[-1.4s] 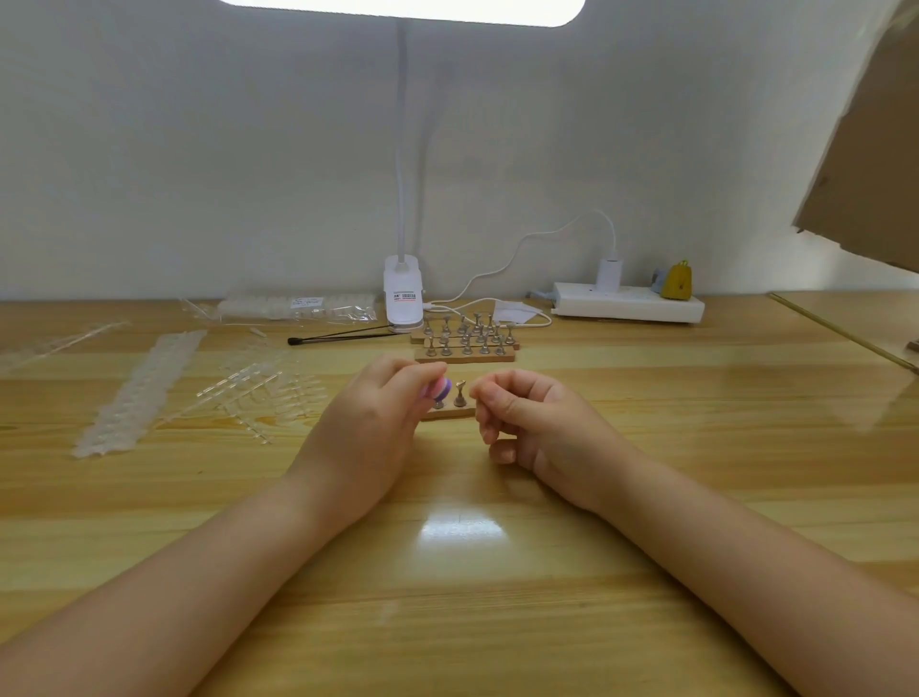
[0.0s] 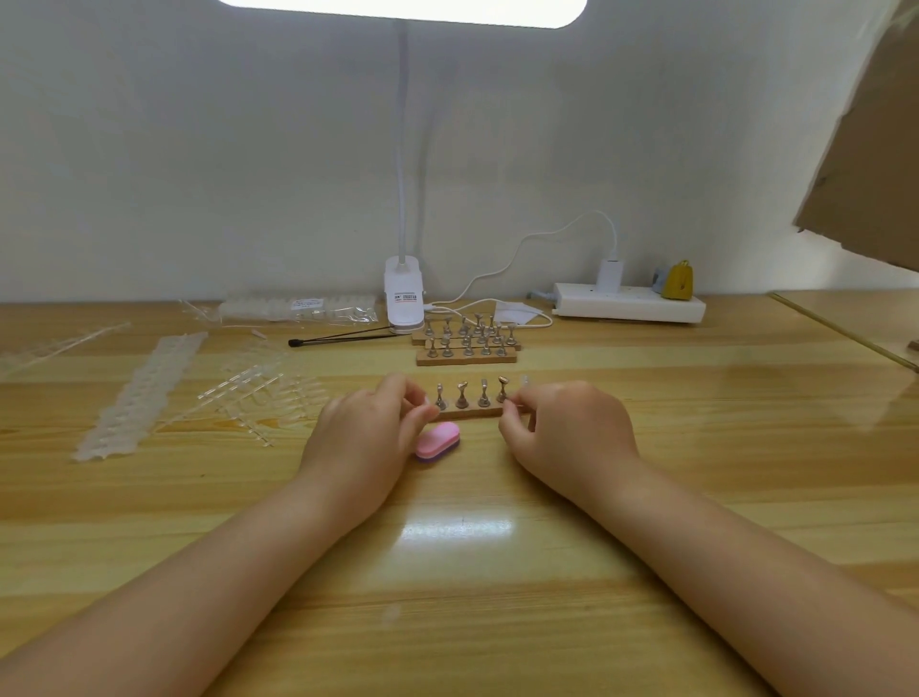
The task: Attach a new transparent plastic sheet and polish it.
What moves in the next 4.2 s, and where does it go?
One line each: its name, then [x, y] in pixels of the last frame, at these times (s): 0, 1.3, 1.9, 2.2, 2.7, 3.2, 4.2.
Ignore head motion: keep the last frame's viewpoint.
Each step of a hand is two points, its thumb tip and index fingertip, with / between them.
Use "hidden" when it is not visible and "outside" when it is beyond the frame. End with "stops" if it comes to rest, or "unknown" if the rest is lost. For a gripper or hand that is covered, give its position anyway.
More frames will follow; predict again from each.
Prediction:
small metal nail holder: [484, 394] [511, 392] [476, 399] [470, 403] [467, 409] [496, 390] [521, 394]
small metal nail holder: [461, 397] [495, 401] hidden hidden hidden hidden [499, 402]
clear plastic nail tip strip: [299, 400] [299, 400] [299, 400] [299, 400] [299, 400] [299, 400] [352, 418]
clear false nail tip: hidden [437, 393] [453, 395] [461, 395] [463, 403] [497, 380] [521, 386]
left hand: [429, 394]/[423, 396] [439, 392]/[438, 388] [460, 402]/[454, 393] [464, 406]/[456, 398] [469, 414]/[459, 409] [462, 399]/[457, 388] [356, 398]/[298, 422]
right hand: [507, 394]/[504, 405] [504, 390]/[508, 398] [473, 403]/[470, 395] [467, 408]/[463, 402] [467, 415]/[465, 405] [485, 393]/[488, 396] [513, 393]/[527, 408]

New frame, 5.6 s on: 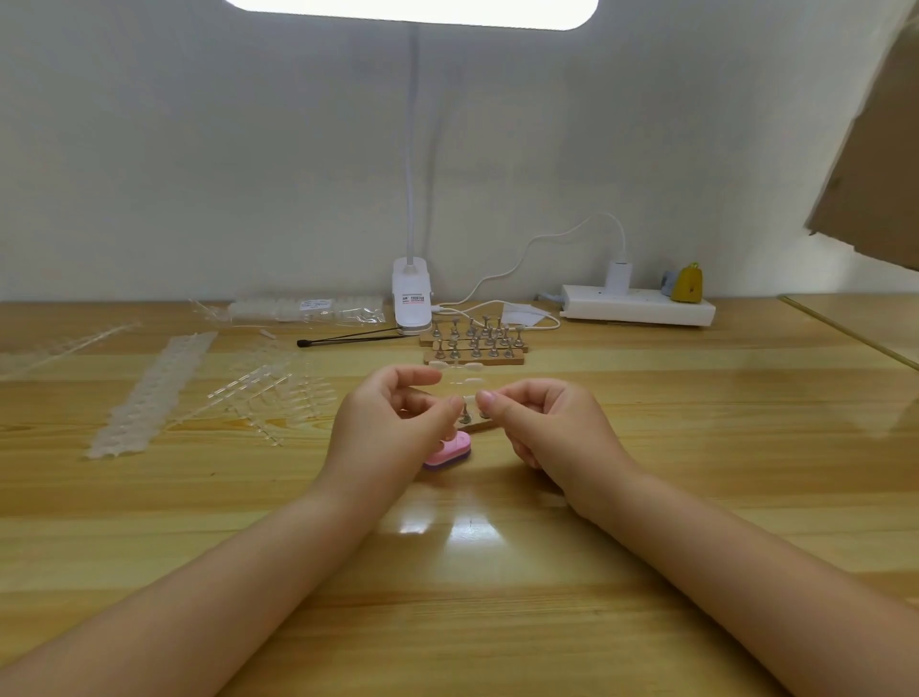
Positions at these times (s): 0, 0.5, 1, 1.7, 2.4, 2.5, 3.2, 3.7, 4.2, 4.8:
pink and purple nail buffer: [448, 451] [448, 451] [448, 451] [448, 451] [435, 404] [439, 378] [452, 386] [491, 390] [459, 389] [473, 401]
clear plastic nail tip strip: [459, 385] [452, 377] [456, 375] [423, 355] [311, 404] stops
clear false nail tip: [474, 398] [465, 399] [469, 389] [493, 381] stops
left hand: [460, 401]/[443, 374] [453, 397]/[452, 390] [461, 391]/[455, 379] [416, 378]/[419, 365] [456, 400]/[443, 403] [454, 372]/[447, 367] [450, 390]/[455, 356] [475, 397]/[487, 336] [444, 396]/[454, 376] [459, 409]/[481, 382]
right hand: [478, 394]/[479, 409] [470, 404]/[472, 414] [478, 392]/[471, 395] [492, 390]/[477, 400] [492, 385]/[485, 386] [489, 387]/[483, 389] [492, 391]/[487, 399] [490, 393]/[480, 396] [492, 390]/[492, 405] [494, 388]/[494, 395]

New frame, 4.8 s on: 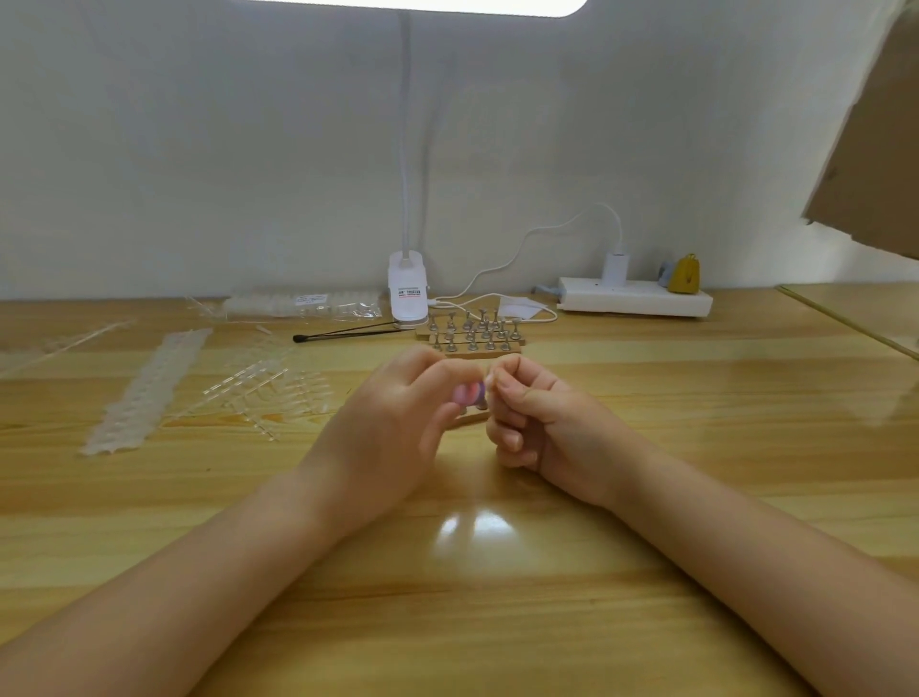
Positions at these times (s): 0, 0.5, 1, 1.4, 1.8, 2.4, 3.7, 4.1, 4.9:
pink and purple nail buffer: [468, 392] [479, 378] [454, 386] [468, 378] [501, 394] [469, 381] [450, 388] [444, 387] [452, 386]
clear false nail tip: [490, 375] [489, 374] [488, 373] [493, 375] [491, 375] [488, 375] [491, 375] [497, 377] [469, 400]
left hand: [455, 402]/[477, 375] [467, 393]/[484, 354] [444, 394]/[459, 362] [459, 388]/[470, 365] [487, 398]/[499, 374] [462, 391]/[471, 366] [445, 401]/[450, 376] [448, 395]/[452, 374] [452, 399]/[460, 368]
right hand: [490, 380]/[490, 387] [490, 380]/[488, 384] [487, 382]/[484, 389] [487, 379]/[496, 398] [482, 396]/[480, 399] [483, 386]/[485, 397] [488, 381]/[486, 392] [487, 378]/[494, 385] [464, 407]/[460, 399]

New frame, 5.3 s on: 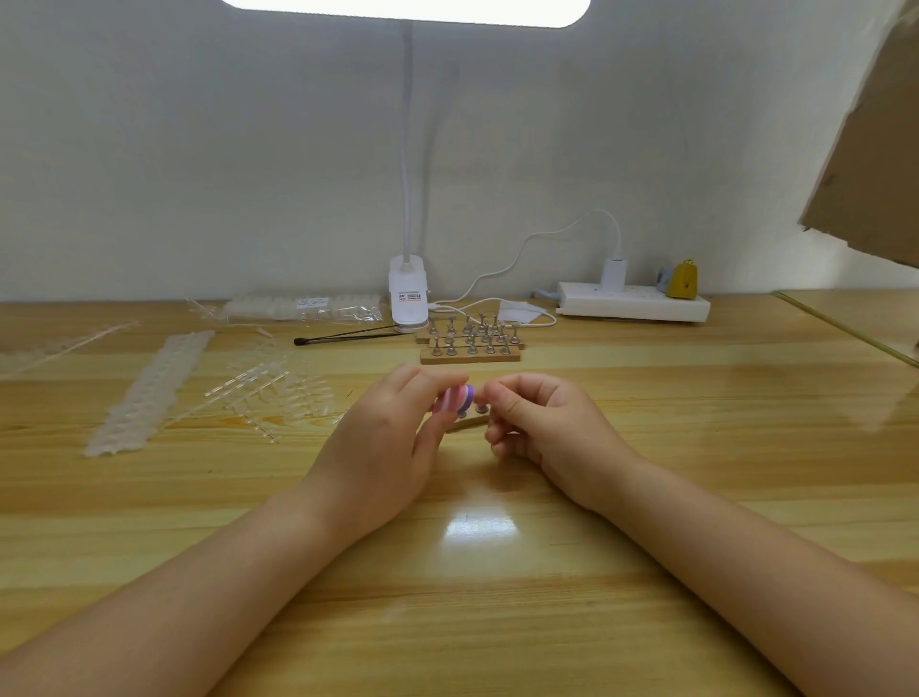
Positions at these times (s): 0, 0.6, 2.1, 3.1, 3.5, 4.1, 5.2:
pink and purple nail buffer: [455, 400] [492, 399] [460, 394] [451, 381] [468, 392] [447, 383] [419, 422]
clear false nail tip: [480, 394] hidden [491, 376] [491, 380] [490, 382] [491, 381] [480, 401]
left hand: [455, 404]/[469, 376] [475, 405]/[496, 370] [447, 399]/[460, 369] [449, 390]/[458, 362] [464, 403]/[474, 375] [440, 386]/[443, 375] [489, 416]/[490, 392]
right hand: [481, 389]/[470, 402] [480, 384]/[468, 399] [493, 377]/[489, 399] [492, 382]/[487, 397] [488, 387]/[484, 401] [489, 384]/[485, 404] [478, 383]/[472, 418]

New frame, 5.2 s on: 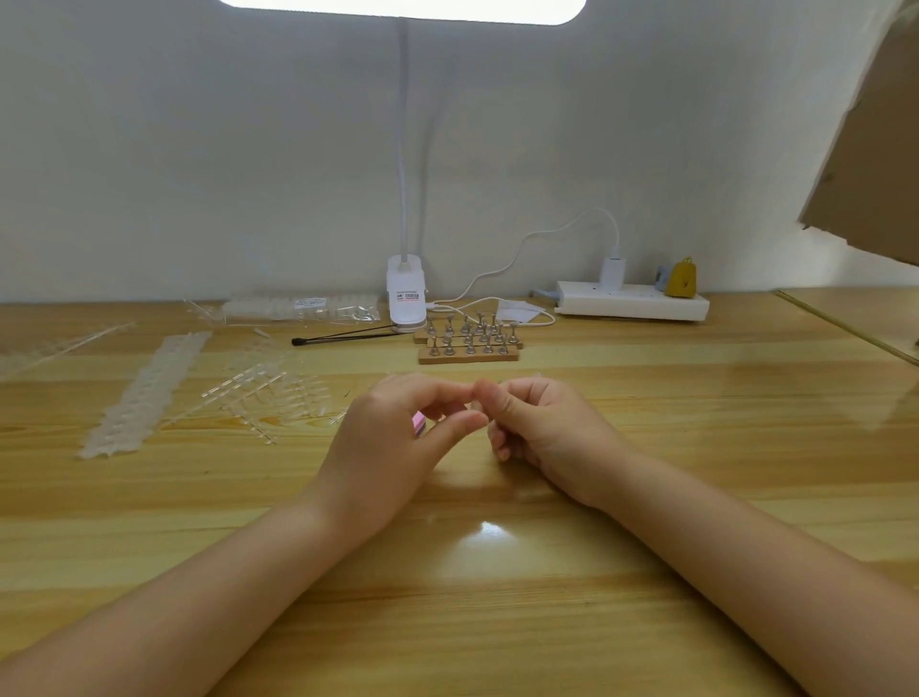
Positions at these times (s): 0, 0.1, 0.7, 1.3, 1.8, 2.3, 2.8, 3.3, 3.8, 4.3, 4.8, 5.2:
small metal nail holder: hidden hidden [502, 396] [488, 397] [468, 403] [472, 404] [485, 398] [497, 392] [507, 387] [502, 399] stops
clear plastic nail tip strip: [307, 402] [307, 402] [307, 402] [307, 402] [307, 402] [307, 402] [307, 402] [307, 402] [307, 402] [346, 393] [371, 387] [374, 393]
clear false nail tip: [477, 401] [468, 398] [460, 422] [456, 394] [459, 399] [467, 401] [482, 392] [495, 385] [506, 379] [504, 389] stops
left hand: [486, 416]/[487, 392] [475, 409]/[471, 395] [466, 427]/[455, 420] [468, 406]/[452, 396] [470, 408]/[456, 397] [477, 413]/[472, 391] [468, 397]/[465, 387] [469, 409]/[470, 400] [425, 371]/[436, 356] [382, 387]/[358, 352] [375, 392]/[378, 398] [357, 398]/[365, 385]
right hand: [475, 383]/[469, 418] [485, 361]/[476, 408] [502, 389]/[505, 401] [485, 400]/[485, 406] [461, 414]/[451, 405] [469, 417]/[458, 409] [467, 412]/[460, 397] [462, 415]/[462, 403] [500, 383]/[502, 391] [509, 395]/[504, 406] [499, 400]/[505, 422] [490, 407]/[497, 427]

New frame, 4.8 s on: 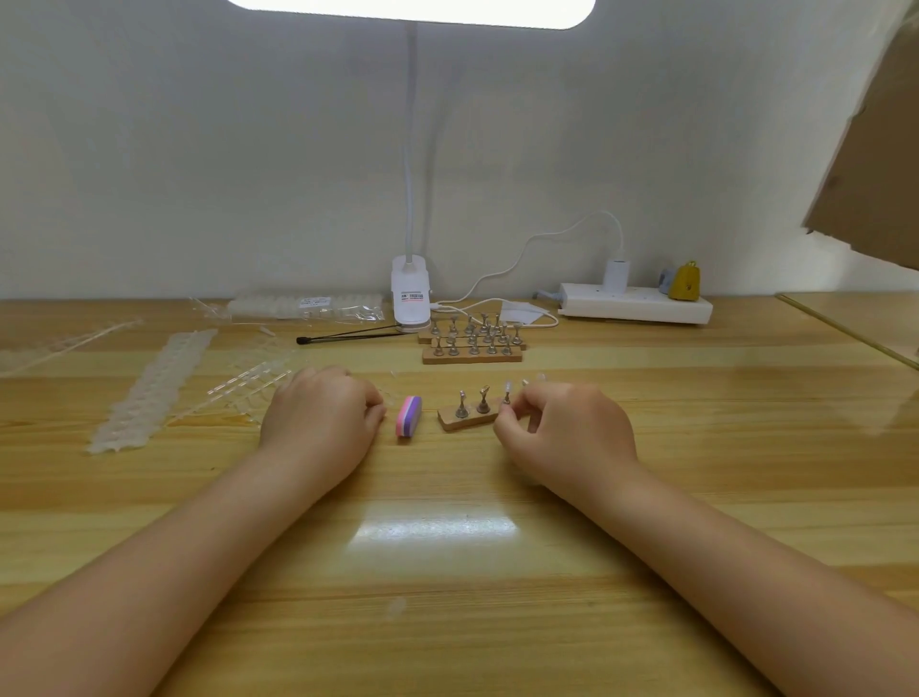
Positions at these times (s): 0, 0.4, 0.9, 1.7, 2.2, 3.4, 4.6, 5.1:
pink and purple nail buffer: [408, 417] [408, 417] hidden hidden hidden [419, 382] [488, 385] [474, 384]
clear plastic nail tip strip: [376, 387] [379, 392] [448, 379] [466, 389] [459, 371] [295, 403] hidden hidden
clear false nail tip: hidden hidden [469, 396] [472, 389] [473, 390] [479, 385] [499, 371] [494, 374]
left hand: [379, 392]/[382, 398] [362, 397]/[370, 384] [454, 396]/[433, 377] [450, 408]/[466, 395] [459, 397]/[432, 369] [434, 369]/[433, 371] [470, 396]/[492, 354] [467, 392]/[483, 362]
right hand: [503, 401]/[509, 423] [494, 407]/[501, 428] [470, 396]/[466, 407] [472, 395]/[473, 412] [479, 390]/[476, 407] [487, 383]/[479, 400] [488, 378]/[484, 395] [494, 373]/[487, 388]

